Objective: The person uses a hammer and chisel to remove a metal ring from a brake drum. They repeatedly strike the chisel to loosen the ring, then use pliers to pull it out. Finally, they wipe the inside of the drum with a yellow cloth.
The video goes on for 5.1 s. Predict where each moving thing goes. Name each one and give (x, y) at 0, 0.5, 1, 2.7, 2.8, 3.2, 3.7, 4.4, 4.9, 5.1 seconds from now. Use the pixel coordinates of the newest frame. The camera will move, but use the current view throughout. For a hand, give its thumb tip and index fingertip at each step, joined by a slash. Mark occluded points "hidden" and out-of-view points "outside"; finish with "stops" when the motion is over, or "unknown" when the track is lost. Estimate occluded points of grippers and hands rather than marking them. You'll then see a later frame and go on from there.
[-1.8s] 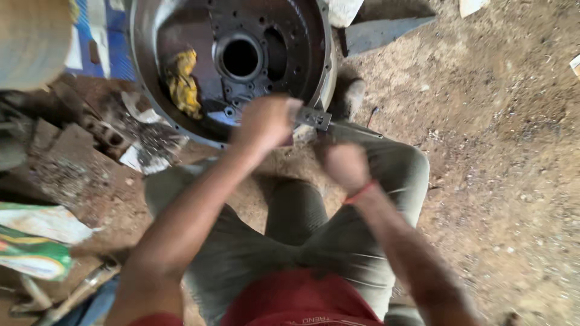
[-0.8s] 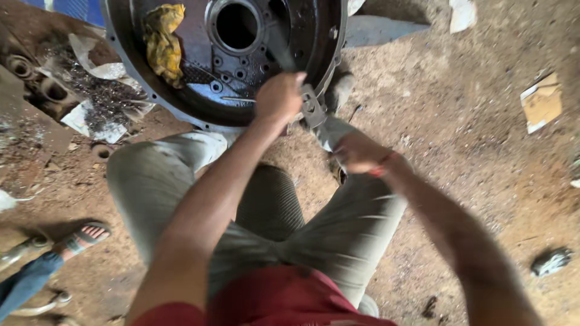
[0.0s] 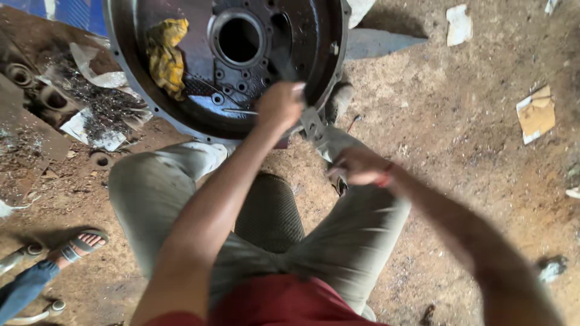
left hand: (300, 94)/(302, 97) (288, 135)/(283, 132) (310, 106)/(296, 124) (313, 128)/(322, 119) (265, 111)/(265, 116) (296, 70)/(310, 48) (310, 128)/(319, 121) (373, 127)/(374, 132) (246, 114)/(247, 137) (252, 103)/(255, 112)
right hand: (333, 172)/(322, 174) (327, 138)/(327, 132) (342, 169)/(350, 169) (293, 162)/(290, 152) (345, 136)/(352, 127) (339, 178)/(335, 179) (306, 154)/(301, 149) (254, 147)/(250, 159) (369, 134)/(363, 131) (374, 145)/(361, 146)

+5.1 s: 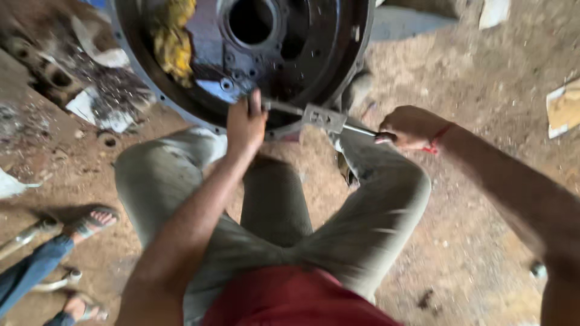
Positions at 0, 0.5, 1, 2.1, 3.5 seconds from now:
metal tap wrench with two rod handles: (324, 119) (338, 132) (346, 127) (322, 116) (322, 116)
dirty yellow cloth: (174, 43) (174, 43) (174, 43) (174, 43) (176, 6)
left hand: (264, 90)/(266, 100) (386, 148)/(381, 151) (279, 91)/(280, 109) (261, 207)/(245, 193) (202, 32)/(195, 31)
right hand: (389, 148)/(374, 147) (267, 109)/(261, 119) (411, 155)/(394, 149) (345, 188)/(346, 183) (335, 280)/(332, 259)

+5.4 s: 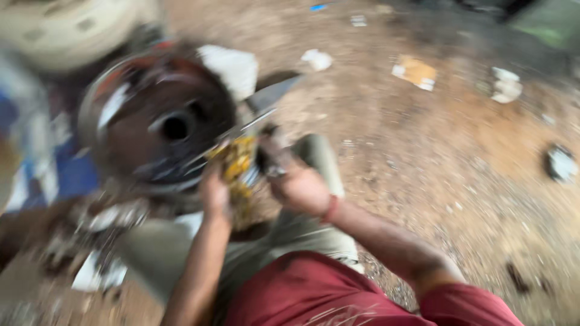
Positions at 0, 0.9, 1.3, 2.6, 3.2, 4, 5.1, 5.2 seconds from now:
dirty yellow cloth: (237, 168) (286, 181) (271, 158) (242, 139) (240, 177) (275, 180) (247, 181) (234, 169)
left hand: (221, 154)/(233, 145) (270, 138)/(289, 142) (277, 161)/(278, 169) (229, 145)/(256, 109) (211, 118)/(218, 104) (239, 140)/(252, 126) (238, 172)/(238, 164) (227, 170)/(224, 162)
right hand: (274, 189)/(269, 182) (280, 185)/(277, 177) (285, 131)/(264, 85) (259, 104)/(242, 116) (232, 151)/(241, 157) (235, 128)/(231, 92) (244, 179)/(242, 175) (241, 177)/(241, 166)

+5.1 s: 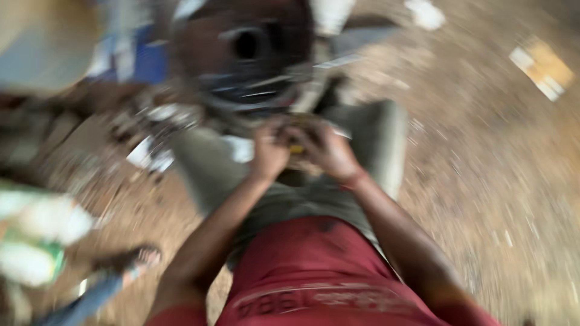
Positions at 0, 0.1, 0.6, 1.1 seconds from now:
dirty yellow cloth: (296, 142) (291, 124) (256, 119) (178, 87)
left hand: (289, 128)/(291, 121) (279, 123)/(278, 113) (244, 110)/(245, 107) (204, 91)/(206, 82)
right hand: (294, 139)/(292, 134) (291, 135)/(295, 124) (279, 160)/(266, 144) (351, 156)/(343, 144)

